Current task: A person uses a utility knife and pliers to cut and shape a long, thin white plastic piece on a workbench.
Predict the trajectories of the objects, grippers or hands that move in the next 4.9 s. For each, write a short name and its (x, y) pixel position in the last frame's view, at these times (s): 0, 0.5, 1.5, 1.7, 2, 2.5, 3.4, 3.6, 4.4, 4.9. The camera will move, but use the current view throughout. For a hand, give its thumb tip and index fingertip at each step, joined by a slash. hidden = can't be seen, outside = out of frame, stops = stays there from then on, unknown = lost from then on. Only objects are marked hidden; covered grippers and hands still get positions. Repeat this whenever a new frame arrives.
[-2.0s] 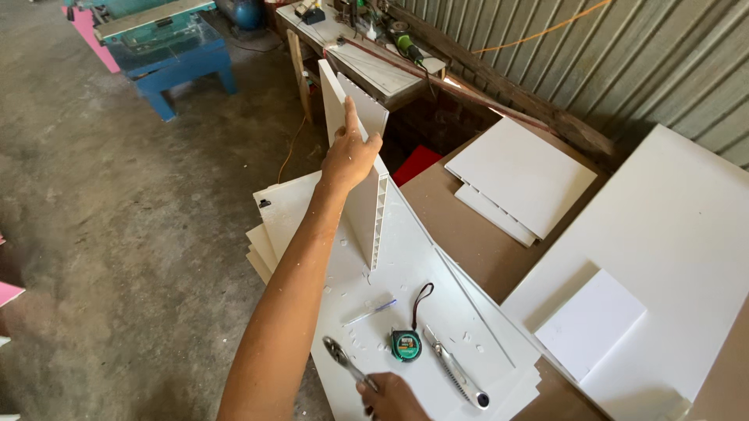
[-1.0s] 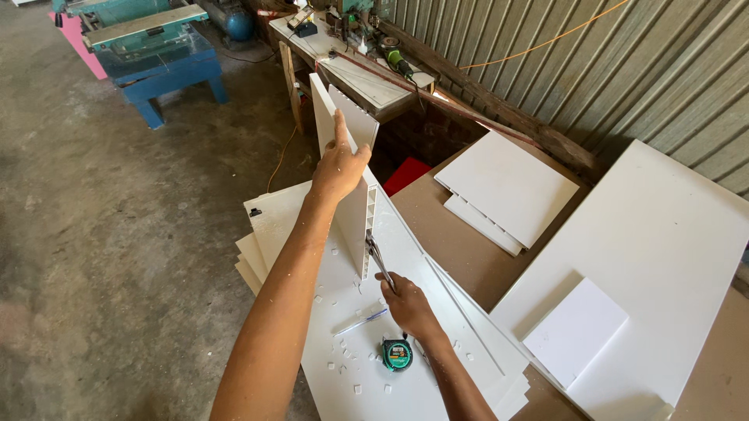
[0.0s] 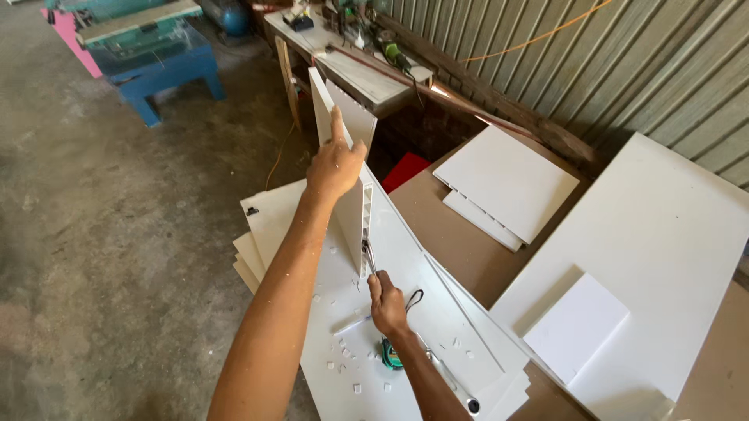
metal pliers: (372, 268) (379, 239) (346, 347) (318, 387) (375, 303) (372, 303) (378, 268) (375, 265) (371, 258) (374, 247)
right hand: (374, 277)/(370, 287) (383, 257)/(393, 274) (343, 372)/(354, 373) (343, 377)/(344, 379) (375, 324)/(371, 321) (381, 318)/(372, 324) (384, 295)/(377, 290) (378, 285)/(374, 280) (369, 269)/(378, 280) (369, 251)/(377, 271)

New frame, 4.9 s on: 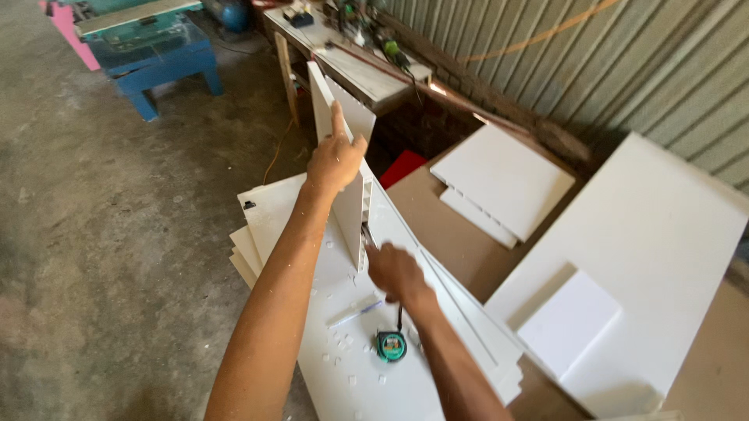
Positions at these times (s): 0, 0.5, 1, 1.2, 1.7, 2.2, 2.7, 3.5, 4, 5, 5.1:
white hollow plastic panel: (352, 195) (356, 195) (361, 195) (358, 192) (358, 200) (353, 197) (359, 196) (361, 177) (360, 192) stops
metal pliers: (370, 241) (373, 254) (379, 237) (375, 251) (375, 237) (373, 258) (386, 298) (351, 376) (358, 376) (379, 289) (380, 293)
left hand: (360, 143)/(334, 107) (363, 142)/(339, 107) (367, 141)/(340, 107) (365, 143)/(341, 108) (361, 147)/(337, 113) (354, 146)/(330, 112) (362, 142)/(338, 109) (359, 151)/(361, 116) (377, 143)/(365, 112) (378, 137)/(364, 108) (380, 138)/(367, 110)
right hand: (365, 245)/(373, 265) (373, 266)/(378, 275) (379, 250)/(392, 266) (376, 268)/(382, 277) (377, 251)/(385, 276) (374, 274)/(379, 284) (385, 318)/(385, 324) (346, 397)/(371, 389) (360, 396)/(377, 403) (378, 305)/(383, 306) (378, 306)/(382, 304)

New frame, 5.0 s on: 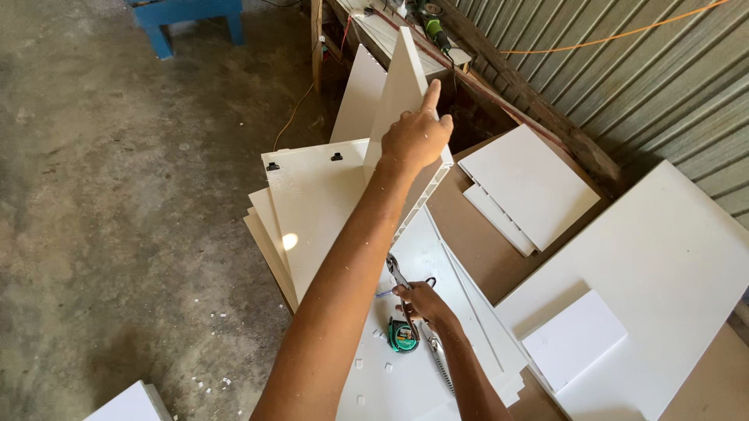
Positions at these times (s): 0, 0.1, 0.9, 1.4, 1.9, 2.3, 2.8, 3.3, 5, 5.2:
white hollow plastic panel: (418, 173) (418, 175) (415, 178) (409, 178) (408, 180) (405, 179) (410, 181) stops
metal pliers: (399, 278) (398, 281) (393, 282) (389, 272) (387, 259) (390, 276) (383, 306) (376, 337) hidden (397, 342)
left hand: (447, 120)/(435, 85) (449, 121)/(436, 88) (441, 121)/(432, 86) (433, 122)/(425, 85) (427, 121)/(422, 82) (424, 119)/(419, 80) (424, 123)/(421, 85) (433, 121)/(427, 81) stops
right hand: (397, 294)/(399, 296) (396, 295)/(398, 293) (386, 296)/(388, 296) (392, 280)/(393, 294) (399, 266)/(397, 279) (392, 287)/(394, 299) (388, 264)/(399, 274) (379, 359)/(390, 357) unknown

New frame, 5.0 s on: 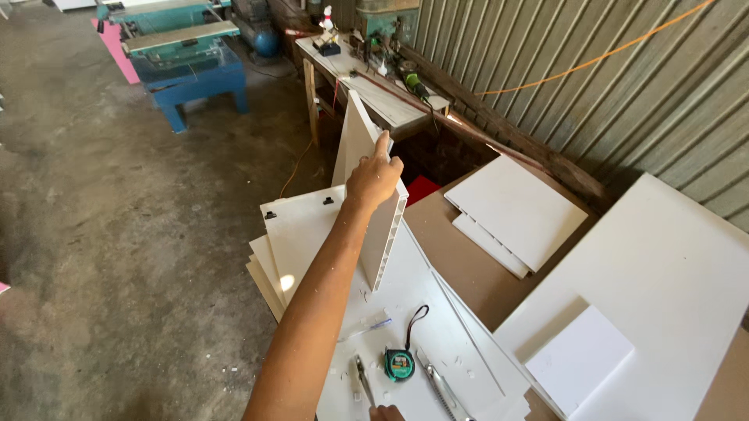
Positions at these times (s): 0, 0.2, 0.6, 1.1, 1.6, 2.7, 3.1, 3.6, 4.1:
metal pliers: hidden (389, 371) (406, 280) (409, 270) (407, 268) (405, 252) (405, 247) (392, 254) (393, 257)

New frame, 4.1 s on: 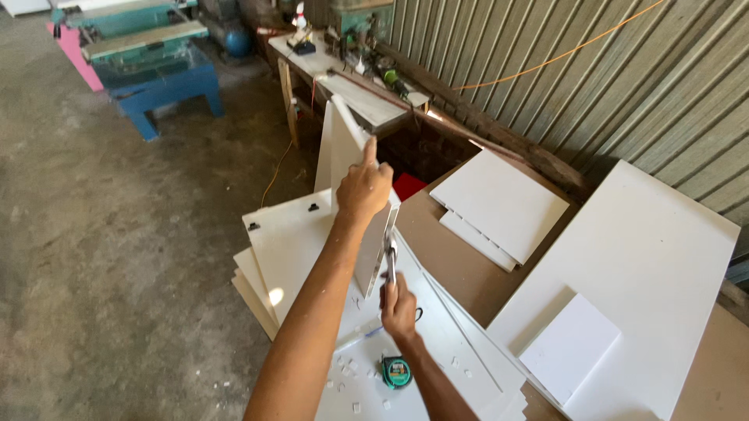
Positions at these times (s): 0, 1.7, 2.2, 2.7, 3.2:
white hollow plastic panel: (373, 225) (358, 215) (372, 215) (355, 198) (348, 197)
metal pliers: (391, 264) (340, 396) (340, 396) hidden hidden
silver utility knife: hidden (447, 366) (417, 278) (413, 271) (406, 268)
left hand: (383, 170)/(372, 143) (366, 184)/(336, 148) (394, 181)/(348, 145) (397, 176)/(347, 138) (389, 179)/(345, 144)
right hand: (395, 286)/(381, 283) (440, 370)/(449, 362) (408, 255)/(398, 234) (403, 241)/(397, 224) (403, 241)/(396, 225)

